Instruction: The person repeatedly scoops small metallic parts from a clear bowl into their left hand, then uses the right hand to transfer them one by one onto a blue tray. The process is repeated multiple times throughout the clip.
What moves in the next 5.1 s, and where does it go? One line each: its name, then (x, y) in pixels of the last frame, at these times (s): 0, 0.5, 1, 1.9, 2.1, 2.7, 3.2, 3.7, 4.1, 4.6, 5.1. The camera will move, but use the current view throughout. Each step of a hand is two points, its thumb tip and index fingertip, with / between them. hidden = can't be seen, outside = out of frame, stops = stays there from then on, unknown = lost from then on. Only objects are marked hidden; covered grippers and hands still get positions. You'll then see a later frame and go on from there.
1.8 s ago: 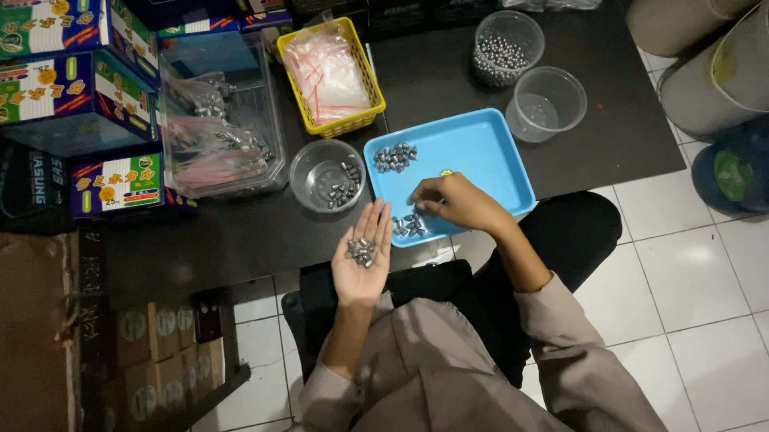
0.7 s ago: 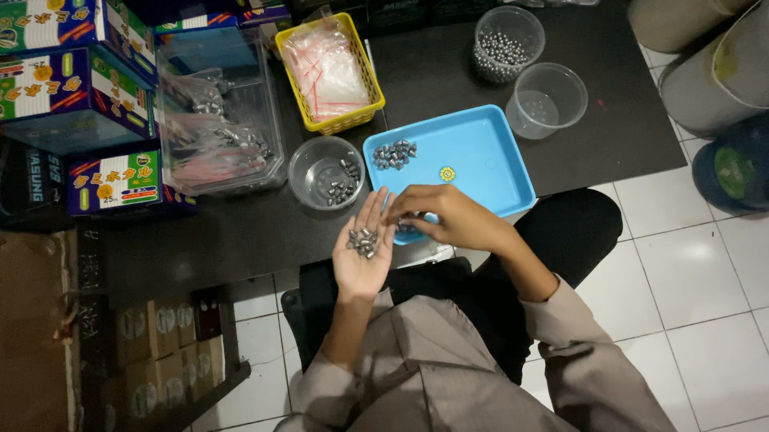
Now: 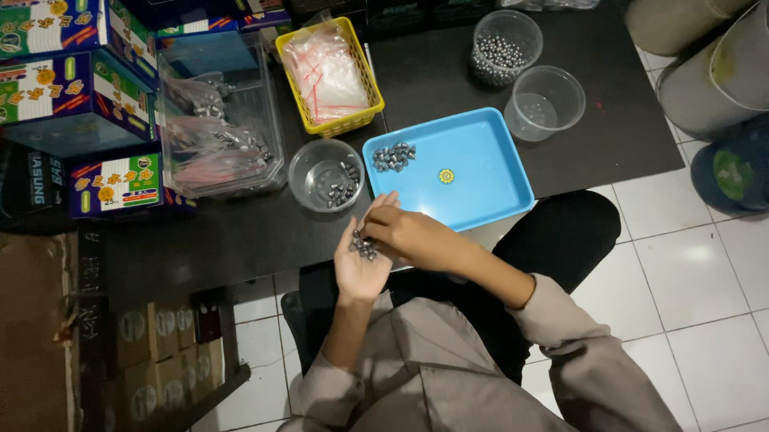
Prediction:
left hand: (354, 217)/(372, 201) (364, 212)/(382, 207) (347, 228)/(365, 204) (356, 230)/(374, 205) (360, 227)/(382, 203) (365, 225)/(389, 202) (374, 227)/(399, 206) (358, 230)/(377, 205) (360, 229)/(380, 205) (359, 230)/(379, 204) (363, 227)/(385, 201)
right hand: (378, 253)/(370, 244) (381, 250)/(376, 240) (425, 228)/(420, 222) (439, 233)/(429, 222) (418, 234)/(403, 218) (389, 266)/(377, 255) (398, 264)/(382, 254) (422, 213)/(420, 210) (428, 233)/(426, 226) (417, 209)/(423, 208) (378, 275)/(371, 260)

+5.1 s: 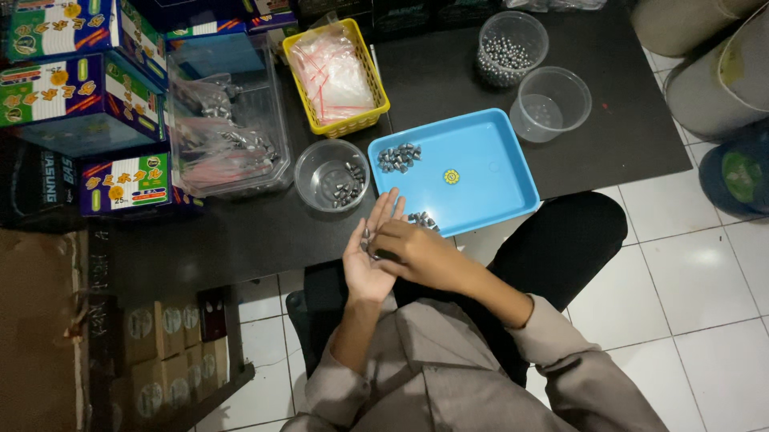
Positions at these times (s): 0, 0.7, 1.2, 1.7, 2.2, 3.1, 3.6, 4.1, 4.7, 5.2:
handful of small metal parts: (368, 245) (363, 241) (364, 239) (364, 240) (385, 234) (422, 223) stops
left hand: (365, 224)/(387, 198) (358, 227)/(377, 201) (359, 225)/(378, 199) (360, 225)/(379, 200) (371, 222)/(394, 198) (362, 224)/(379, 202) (358, 222)/(375, 199) (312, 233)/(313, 216) (305, 211)/(318, 222) (309, 210)/(320, 223)
right hand: (379, 272)/(372, 257) (427, 221)/(425, 215) (430, 222)/(429, 218) (430, 215)/(427, 217) (376, 266)/(372, 253) (440, 229)/(438, 223) (440, 226)/(440, 220) (359, 197)/(335, 186) (327, 196)/(325, 200) (326, 199)/(321, 209)

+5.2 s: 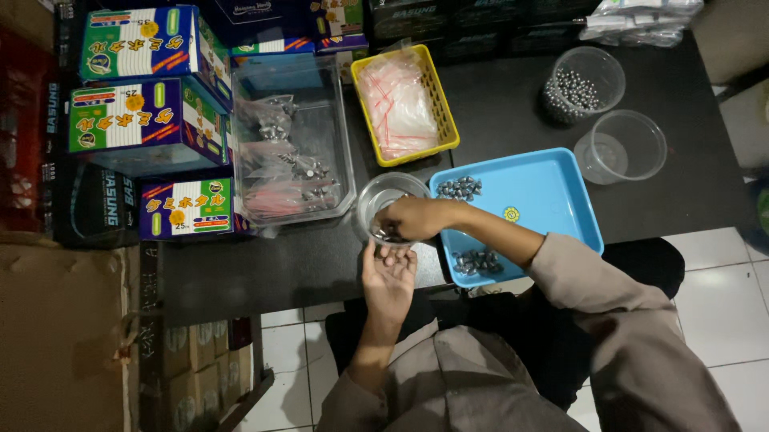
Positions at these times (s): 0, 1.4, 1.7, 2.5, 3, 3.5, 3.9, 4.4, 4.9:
handful of small metal parts: (389, 229) (428, 275) (443, 285) (478, 308) (459, 299) (453, 294) (452, 293) (468, 288) (459, 264)
left hand: (373, 246)/(385, 260) (409, 262)/(421, 267) (435, 262)/(452, 252) (478, 283)/(506, 263) (451, 278)/(473, 257) (447, 275)/(466, 253) (445, 272)/(465, 252) (463, 257)/(490, 235) (461, 240)/(488, 223)
right hand: (397, 239)/(387, 247) (437, 293)/(414, 298) (455, 309)/(431, 300) (509, 328)/(496, 323) (540, 273)/(536, 266) (523, 268)/(519, 260) (523, 270)/(522, 264) (480, 311)/(475, 294) (480, 282)/(477, 279)

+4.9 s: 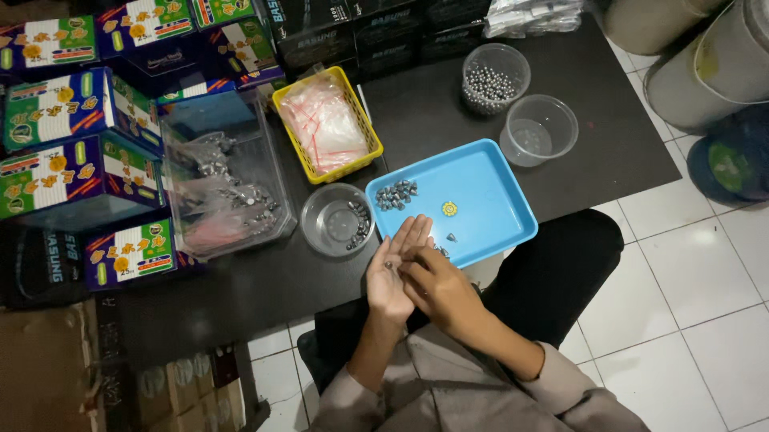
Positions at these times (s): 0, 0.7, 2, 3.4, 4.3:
handful of small metal parts: (392, 266) (428, 226) hidden hidden (461, 155)
left hand: (389, 244)/(413, 223) (417, 213)/(435, 197) (419, 207)/(445, 193) (411, 212)/(428, 193) (331, 273)/(331, 287)
right hand: (404, 281)/(401, 278) (484, 183)/(480, 172) (431, 237)/(420, 224) (489, 174)/(489, 170) (371, 239)/(356, 229)

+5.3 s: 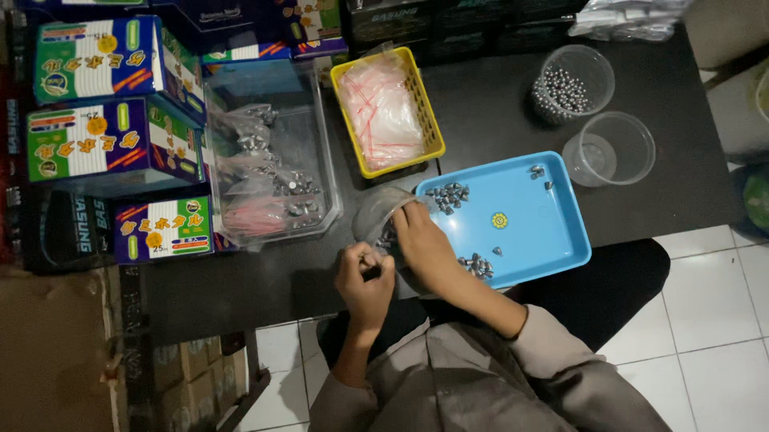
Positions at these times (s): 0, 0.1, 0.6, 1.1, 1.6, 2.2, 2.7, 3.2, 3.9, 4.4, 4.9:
handful of small metal parts: (387, 238) (387, 238) (382, 236) (377, 234) (372, 232) (385, 241) (395, 229) (404, 230) (444, 210) hidden hidden
left hand: (379, 260)/(373, 259) (378, 257)/(374, 250) (380, 254)/(375, 244) (391, 250)/(385, 240) (398, 245)/(394, 238) (380, 252)/(374, 243) (387, 242)/(383, 232) (377, 246)/(370, 238) (373, 252)/(356, 242) (402, 280)/(412, 255) (474, 215)/(495, 195)
right hand: (401, 234)/(395, 214) (400, 241)/(393, 226) (384, 250)/(377, 246) (373, 245)/(372, 256) (370, 214)/(374, 232) (373, 224)/(373, 238) (393, 214)/(389, 225) (411, 212)/(402, 215) (428, 184)/(438, 208) (433, 241)/(450, 254) (462, 239)/(469, 228)

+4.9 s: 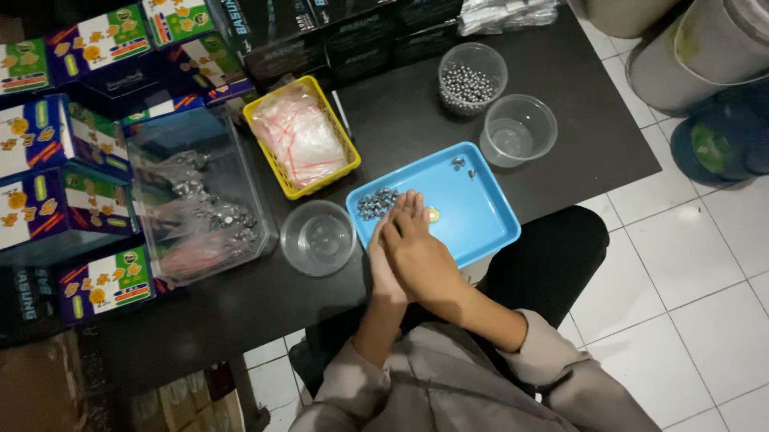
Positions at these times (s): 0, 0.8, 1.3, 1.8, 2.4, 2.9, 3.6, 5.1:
blue plastic tray: (433, 215) (435, 215) (422, 227) (429, 230) stops
handful of small metal parts: hidden (396, 241) (408, 242) (423, 237) (432, 238) (439, 235) (424, 239) (425, 244)
left hand: (387, 218)/(404, 196) (384, 220)/(400, 200) (399, 223)/(415, 205) (416, 217)/(439, 198) (427, 218)/(453, 201) (433, 214)/(457, 196) (418, 223)/(435, 205) (426, 217)/(448, 205)
right hand: (383, 243)/(389, 232) (499, 207)/(499, 188) (501, 226)/(499, 203) (448, 254)/(438, 239) (453, 254)/(452, 251) (461, 248)/(463, 248) (491, 202)/(491, 195) (440, 255)/(435, 244)

